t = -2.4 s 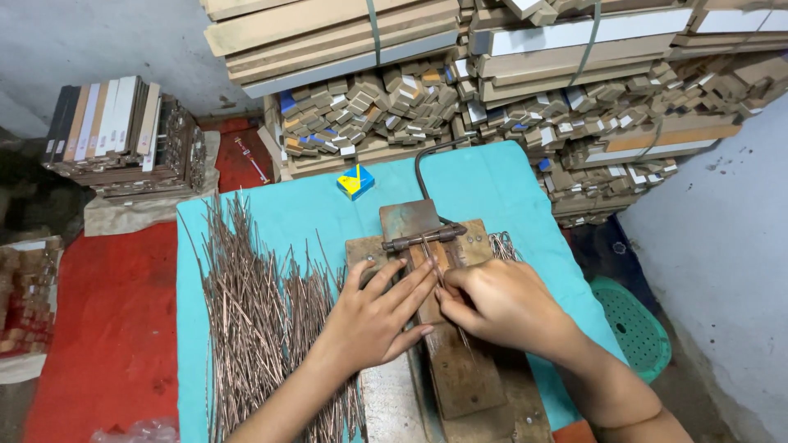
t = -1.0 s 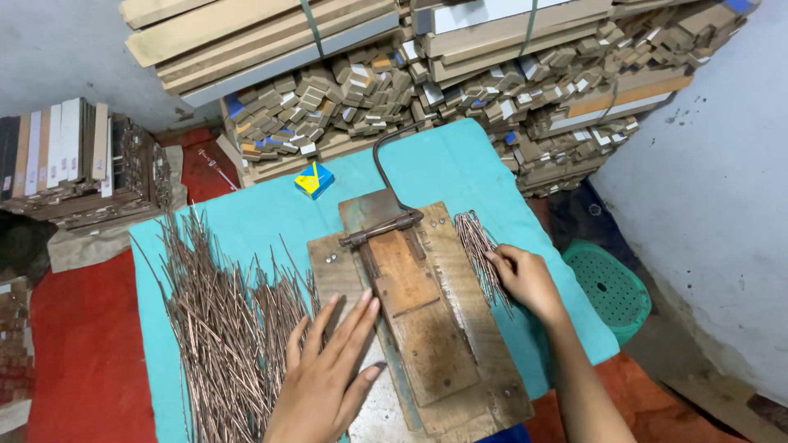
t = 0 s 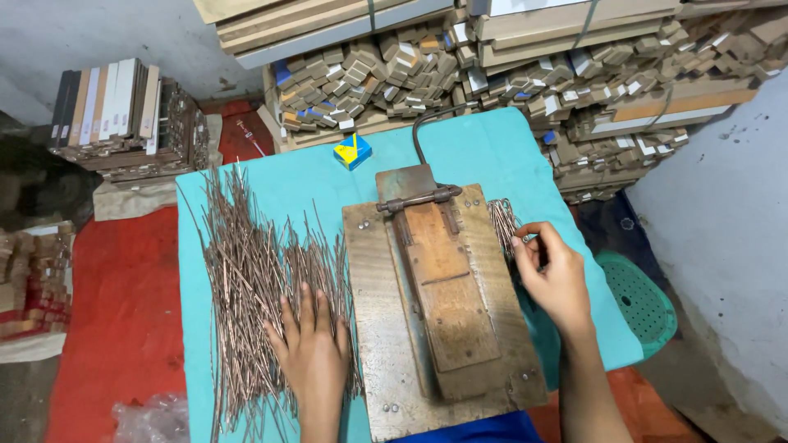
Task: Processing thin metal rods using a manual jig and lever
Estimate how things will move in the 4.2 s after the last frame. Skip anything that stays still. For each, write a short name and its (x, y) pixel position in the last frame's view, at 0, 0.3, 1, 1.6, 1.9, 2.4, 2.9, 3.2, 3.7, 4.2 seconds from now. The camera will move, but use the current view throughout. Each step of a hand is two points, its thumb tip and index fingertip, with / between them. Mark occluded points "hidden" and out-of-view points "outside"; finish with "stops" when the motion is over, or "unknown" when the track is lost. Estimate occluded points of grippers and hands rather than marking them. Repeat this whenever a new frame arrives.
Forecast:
thin copper rod pair: hidden hidden (299, 269) (331, 236) (391, 222) (412, 220) (461, 193) (475, 171) (466, 148) (448, 175)
single thin copper rod: hidden hidden hidden hidden hidden hidden (372, 243) (366, 261) (386, 313) hidden
left hand: (343, 320)/(321, 292) (329, 318)/(330, 311) (301, 313)/(297, 303) (344, 294)/(343, 286) (396, 285)/(394, 281) (395, 285)/(397, 283) (376, 303)/(374, 296) (371, 311)/(357, 291) (400, 327)/(384, 297) (447, 239)/(455, 208)
right hand: (517, 242)/(518, 242) (511, 239)/(511, 239) (520, 228)/(518, 218) (435, 243)/(424, 243) (389, 258)/(393, 258) (407, 248)/(418, 252) (460, 194)/(463, 198) (478, 167)/(480, 169) (462, 160)/(465, 150) (450, 179)/(439, 159)

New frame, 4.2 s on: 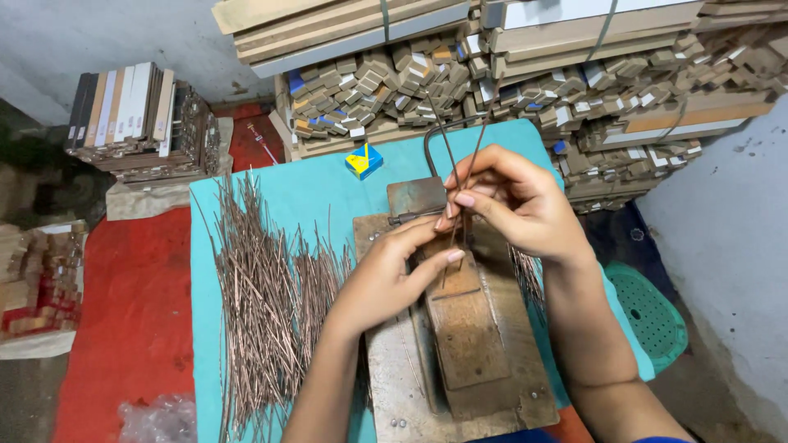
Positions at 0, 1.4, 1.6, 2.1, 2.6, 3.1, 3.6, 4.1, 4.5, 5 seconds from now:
thin copper rod pair: (461, 191) (462, 174) (463, 177) (466, 181) (471, 174) (459, 174) (465, 176) (468, 172) (462, 102) (422, 139)
left hand: (458, 255)/(466, 223) (463, 240)/(478, 222) (468, 240)/(482, 217) (465, 238)/(480, 216) (469, 237)/(481, 217) (460, 239)/(460, 221) (466, 246)/(467, 227) (456, 245)/(458, 217) (405, 267)/(418, 243) (395, 278)/(407, 257)
right hand: (462, 195)/(452, 175) (458, 193)/(443, 175) (462, 193)/(450, 173) (468, 192)/(457, 168) (460, 192)/(452, 177) (451, 185)/(449, 172) (454, 191)/(455, 182) (460, 186)/(459, 179) (457, 104)/(455, 96) (417, 132)/(415, 130)

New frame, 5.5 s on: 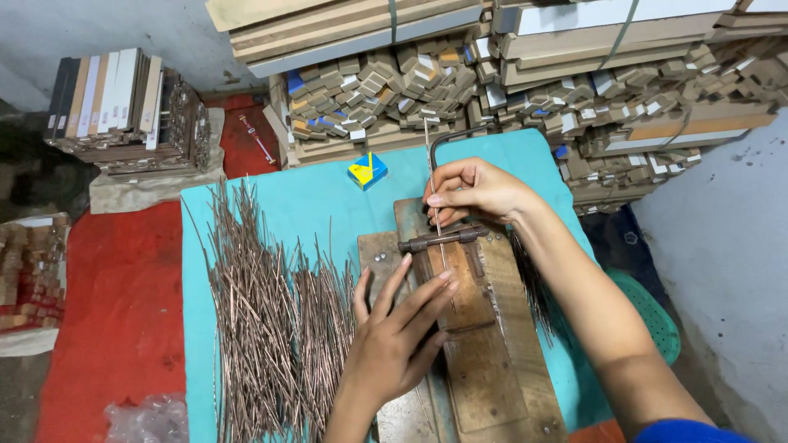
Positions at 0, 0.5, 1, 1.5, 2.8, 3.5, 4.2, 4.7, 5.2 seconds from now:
bent metal lever: (433, 160) (433, 160) (435, 166) (433, 109) (611, 428) (611, 389) (449, 107) (449, 163) (445, 166)
thin copper rod pair: (437, 219) (437, 232) (436, 234) (436, 238) (466, 314) (462, 300) (460, 290) (465, 296) (458, 290)
left hand: (446, 330)/(453, 286) (452, 339)/(459, 292) (458, 342)/(458, 290) (455, 346)/(457, 291) (462, 366)/(465, 293) (464, 337)/(464, 298) (456, 330)/(464, 294) (456, 331)/(465, 287) (458, 334)/(459, 296)
right hand: (433, 205)/(428, 201) (431, 223)/(428, 217) (439, 179)/(473, 203) (418, 133)/(435, 146) (551, 352)/(559, 352) (546, 290)/(556, 303) (446, 138)/(465, 113) (469, 199)/(468, 194) (451, 298)/(459, 298)

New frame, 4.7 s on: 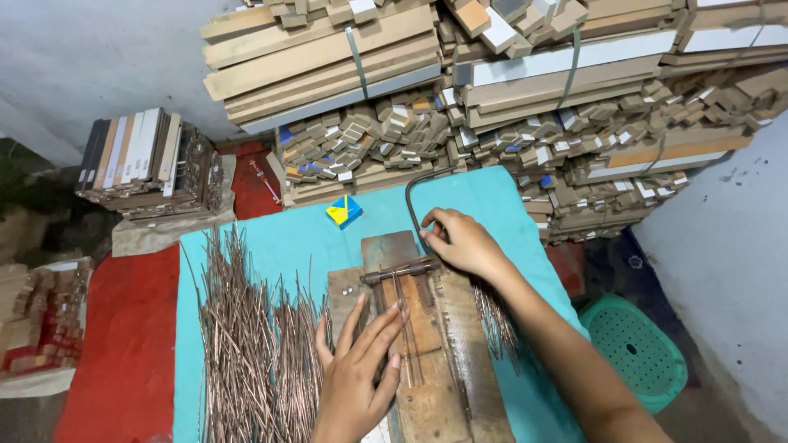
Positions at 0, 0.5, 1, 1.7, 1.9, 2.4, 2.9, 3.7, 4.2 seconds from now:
thin copper rod pair: (405, 322) (402, 318) (391, 246) (495, 307) hidden hidden hidden hidden hidden
single thin copper rod: hidden hidden (376, 391) (347, 396) hidden hidden hidden hidden hidden
thin copper rod pair: hidden hidden hidden hidden hidden hidden hidden (278, 296) (374, 269)
left hand: (397, 355)/(406, 314) (400, 358)/(403, 323) (353, 351)/(345, 313) (334, 348)/(339, 336) (306, 340)/(322, 343) (335, 339)/(312, 337) (322, 347)/(317, 353) (278, 325)/(276, 320) (368, 291)/(365, 276)
right hand: (423, 234)/(424, 229) (394, 324)/(407, 325) (395, 247)/(407, 256) (499, 289)/(506, 310) (498, 298)/(510, 311) (491, 305)/(502, 311) (479, 308)/(483, 307) (452, 313)/(452, 314) (366, 277)/(336, 257)

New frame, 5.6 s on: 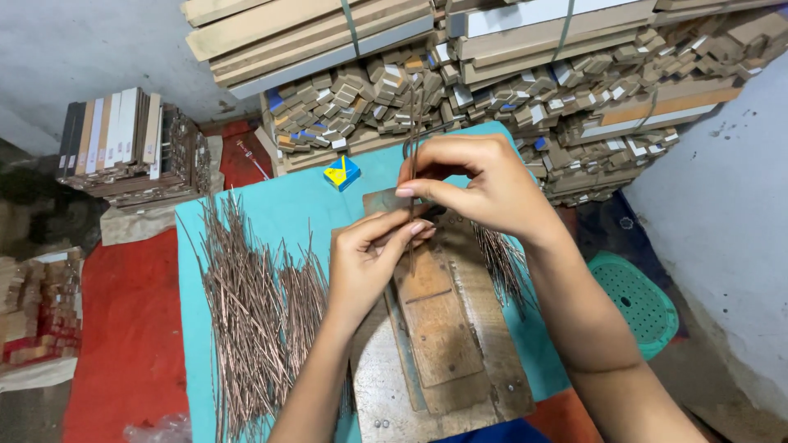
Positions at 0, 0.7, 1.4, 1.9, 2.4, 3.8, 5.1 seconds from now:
bent metal lever: (405, 155) (405, 155) (405, 155) (405, 155) (405, 155) (394, 100) (527, 350)
thin copper rod pair: (412, 178) (415, 179) (408, 122) (391, 141) (395, 194) (395, 209) (418, 276)
left hand: (418, 225)/(419, 211) (425, 242)/(424, 227) (384, 251)/(391, 225) (386, 266)/(392, 238) (405, 279)/(408, 238) (412, 297)/(416, 249) (413, 317)/(430, 280)
right hand: (397, 189)/(407, 185) (403, 192)/(408, 188) (398, 119)/(403, 118) (382, 130)/(388, 132) (386, 181)/(392, 184) (384, 125)/(411, 116) (473, 296)/(502, 284)

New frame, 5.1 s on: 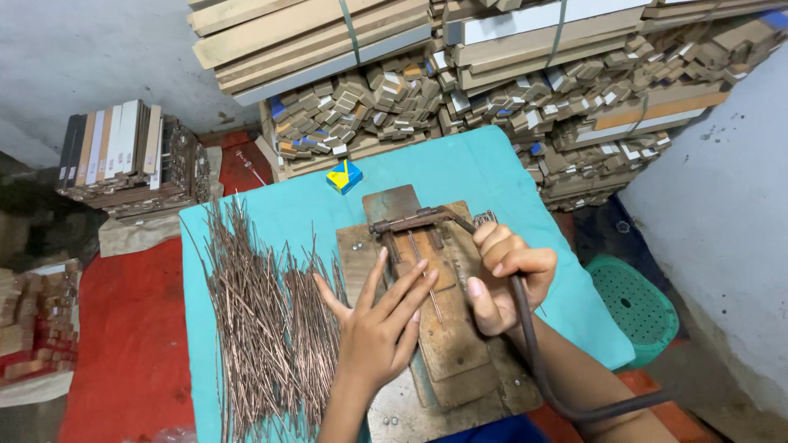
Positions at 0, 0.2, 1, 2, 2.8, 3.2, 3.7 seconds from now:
bent metal lever: (529, 335) (527, 337) (408, 64) (417, 163) stops
thin copper rod pair: (421, 271) (423, 276) (414, 270) (409, 247) (515, 187) hidden hidden
left hand: (417, 311)/(433, 274) (415, 310)/(434, 276) (417, 291)/(423, 273) (410, 264)/(420, 248) (333, 312)/(310, 285) (339, 310)/(307, 281) (332, 312)/(311, 307)
right hand: (476, 283)/(504, 272) (479, 287)/(506, 275) (404, 94)/(419, 56) (404, 205)/(396, 205) (520, 160)/(512, 158) (491, 204)/(490, 191) (491, 227)/(487, 205)

